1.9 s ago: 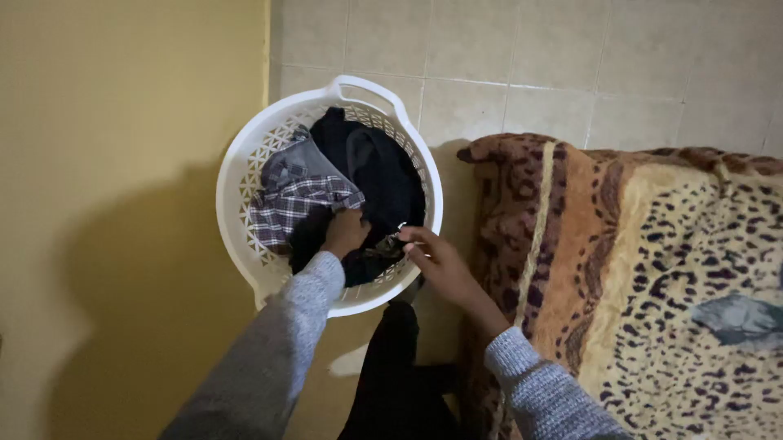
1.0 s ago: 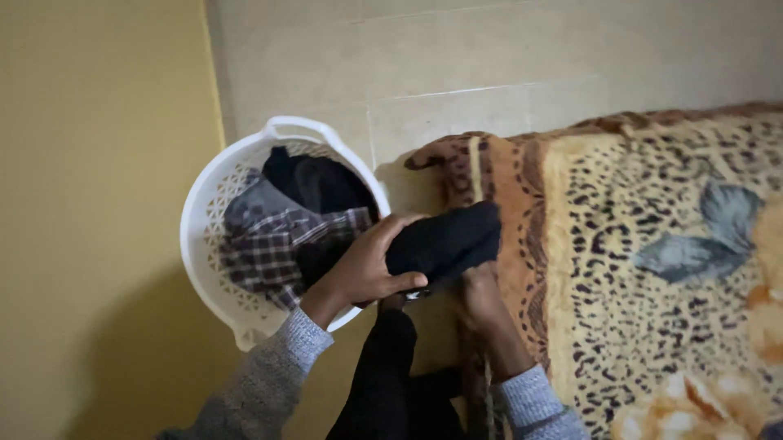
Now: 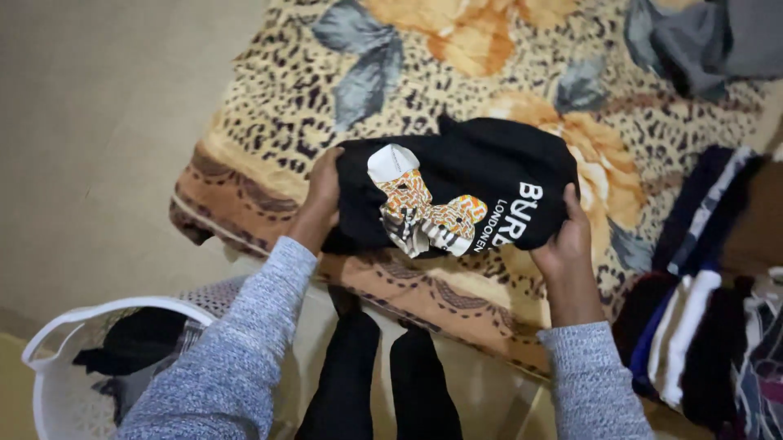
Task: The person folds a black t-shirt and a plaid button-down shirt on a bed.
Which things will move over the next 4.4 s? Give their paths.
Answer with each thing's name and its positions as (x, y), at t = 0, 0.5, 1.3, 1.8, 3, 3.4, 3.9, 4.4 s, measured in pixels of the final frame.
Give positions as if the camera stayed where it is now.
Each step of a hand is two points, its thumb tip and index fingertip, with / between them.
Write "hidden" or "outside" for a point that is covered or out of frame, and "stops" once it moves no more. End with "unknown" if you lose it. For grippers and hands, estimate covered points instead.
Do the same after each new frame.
black t-shirt with teddy bear print: (450, 189) (468, 203) (456, 218) (485, 182) (476, 189) (518, 189) (487, 224) (556, 215)
left hand: (339, 149)/(351, 152) (378, 159)/(372, 153) (481, 197)/(472, 196) (457, 143)/(445, 108) (518, 243)/(524, 224) (550, 240)/(560, 221) (553, 205)/(560, 194) (608, 225)/(587, 200)
right hand: (572, 184)/(544, 169) (587, 219)/(583, 219) (483, 237)/(465, 213) (491, 236)/(509, 230) (534, 217)/(516, 209) (571, 203)/(579, 184) (540, 236)/(574, 186) (587, 176)/(581, 160)

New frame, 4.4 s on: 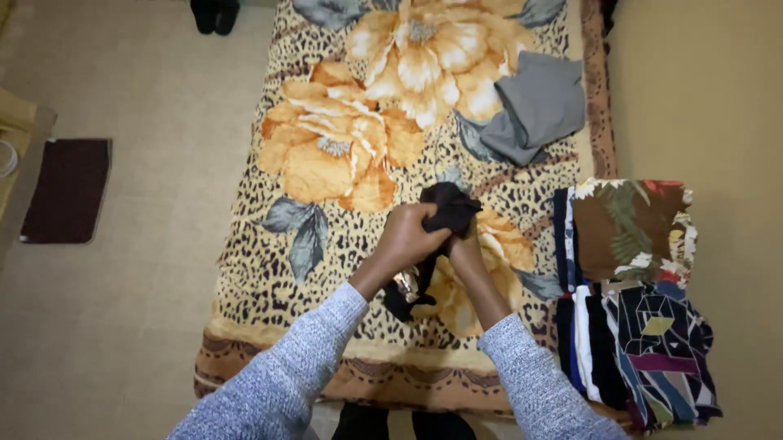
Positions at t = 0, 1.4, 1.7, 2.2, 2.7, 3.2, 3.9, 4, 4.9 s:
black t-shirt with teddy bear print: (431, 242) (415, 247) (417, 249) (415, 232) (421, 236) (420, 251) (411, 231) (416, 226) (416, 233)
left hand: (446, 233)/(432, 225) (393, 208)/(429, 208) (403, 208)/(436, 211) (363, 179)/(370, 190) (363, 180)/(377, 185) (421, 209)/(427, 200) (320, 173)/(311, 183) (310, 174)/(301, 171) (297, 213)/(305, 213)
right hand: (442, 215)/(437, 209) (436, 224)/(426, 213) (436, 198)/(416, 202) (513, 180)/(482, 179) (480, 200)/(508, 170) (442, 198)/(437, 197) (465, 187)/(464, 179) (476, 183)/(475, 175) (539, 235)/(536, 221)

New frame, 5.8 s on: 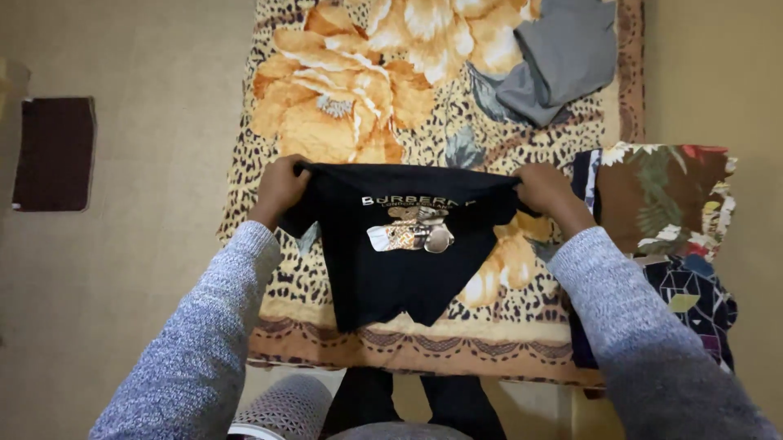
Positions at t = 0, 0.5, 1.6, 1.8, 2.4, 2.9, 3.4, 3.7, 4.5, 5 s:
black t-shirt with teddy bear print: (406, 235) (409, 221) (406, 237) (404, 242) (405, 235) (402, 238) (401, 240) (405, 238) (393, 211) (389, 211)
left hand: (309, 173)/(307, 164) (323, 144)/(319, 152) (338, 276)/(325, 280) (343, 299)/(338, 300) (325, 301)/(326, 308) (321, 314)/(315, 318) (322, 317)/(302, 314) (331, 283)/(314, 279) (316, 152)/(321, 151) (281, 151)/(280, 149)
right hand: (520, 190)/(513, 183) (503, 162)/(498, 169) (469, 270)/(472, 266) (455, 291)/(456, 289) (479, 293)/(474, 292) (475, 331)/(482, 318) (493, 350)/(502, 344) (472, 295)/(480, 274) (392, 196)/(398, 174) (397, 145)/(403, 128)

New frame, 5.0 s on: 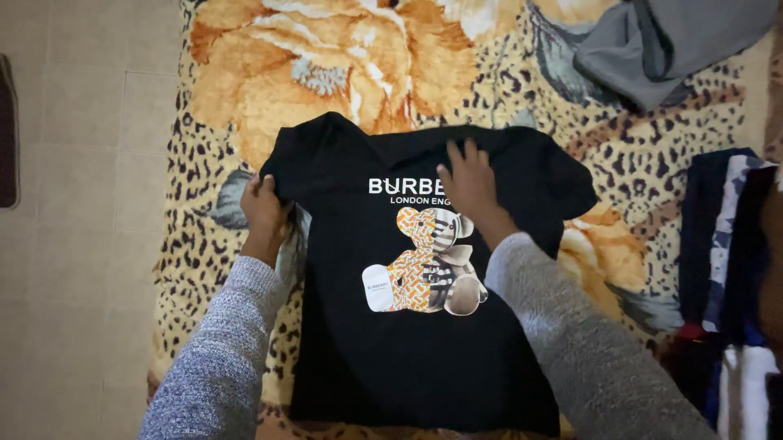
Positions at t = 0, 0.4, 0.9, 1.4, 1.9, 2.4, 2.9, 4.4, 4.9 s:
black t-shirt with teddy bear print: (426, 269) (434, 260) (432, 258) (439, 258) (437, 256) (442, 256) (443, 255) (440, 251) (436, 253)
left hand: (269, 176)/(267, 170) (319, 182)/(313, 173) (322, 164)/(300, 157) (304, 159)/(273, 155) (318, 158)/(322, 150) (316, 143)/(324, 132) (264, 145)/(277, 143) (337, 127)/(333, 120) (345, 137)/(341, 126)
right hand: (439, 170)/(450, 139) (422, 146)/(421, 116) (394, 134)/(400, 145) (402, 117)/(406, 122) (308, 186)/(345, 156) (320, 179)/(327, 177) (299, 190)/(300, 179) (377, 177)/(397, 171) (375, 209)/(393, 206)

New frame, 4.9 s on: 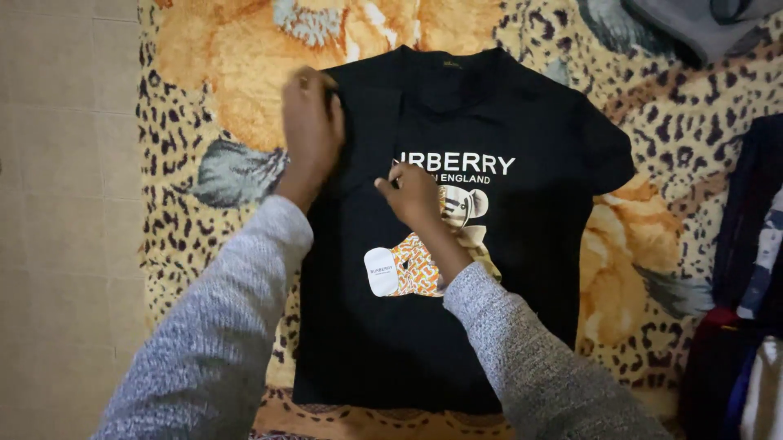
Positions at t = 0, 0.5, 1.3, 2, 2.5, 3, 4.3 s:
black t-shirt with teddy bear print: (440, 230) (436, 236) (433, 228) (430, 226) (423, 225) (425, 225) (429, 247)
left hand: (337, 100)/(331, 86) (398, 150)/(378, 106) (482, 130)/(469, 81) (470, 139)/(484, 142) (475, 144)/(490, 125) (447, 106)/(447, 112) (408, 272)/(387, 221)
right hand: (374, 180)/(395, 176) (502, 154)/(505, 153) (659, 150)/(658, 154) (490, 173)/(490, 148) (522, 162)/(538, 159) (480, 182)/(479, 175) (421, 275)/(435, 227)

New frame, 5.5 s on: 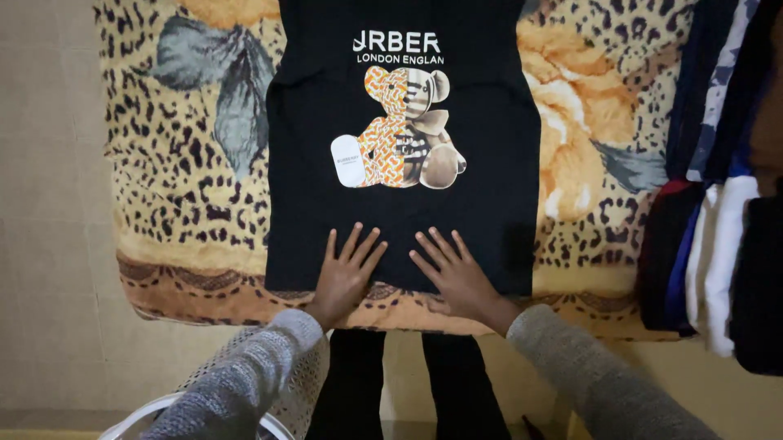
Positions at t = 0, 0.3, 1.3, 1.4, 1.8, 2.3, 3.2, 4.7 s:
black t-shirt with teddy bear print: (401, 122) (401, 127) (412, 152) (410, 142) (407, 114) (406, 103) (402, 106) (395, 127)
left hand: (370, 280)/(383, 243) (355, 275)/(365, 248) (278, 211)/(284, 198) (268, 175)/(271, 174) (242, 63)/(249, 76) (244, 25)/(242, 28) (403, 173)/(392, 124) (238, 92)/(247, 93)
right hand: (422, 300)/(413, 253) (456, 277)/(443, 263) (523, 237)/(524, 222) (537, 190)/(541, 180) (567, 60)/(573, 71) (564, 15)/(573, 34) (413, 162)/(416, 115) (554, 88)/(538, 88)

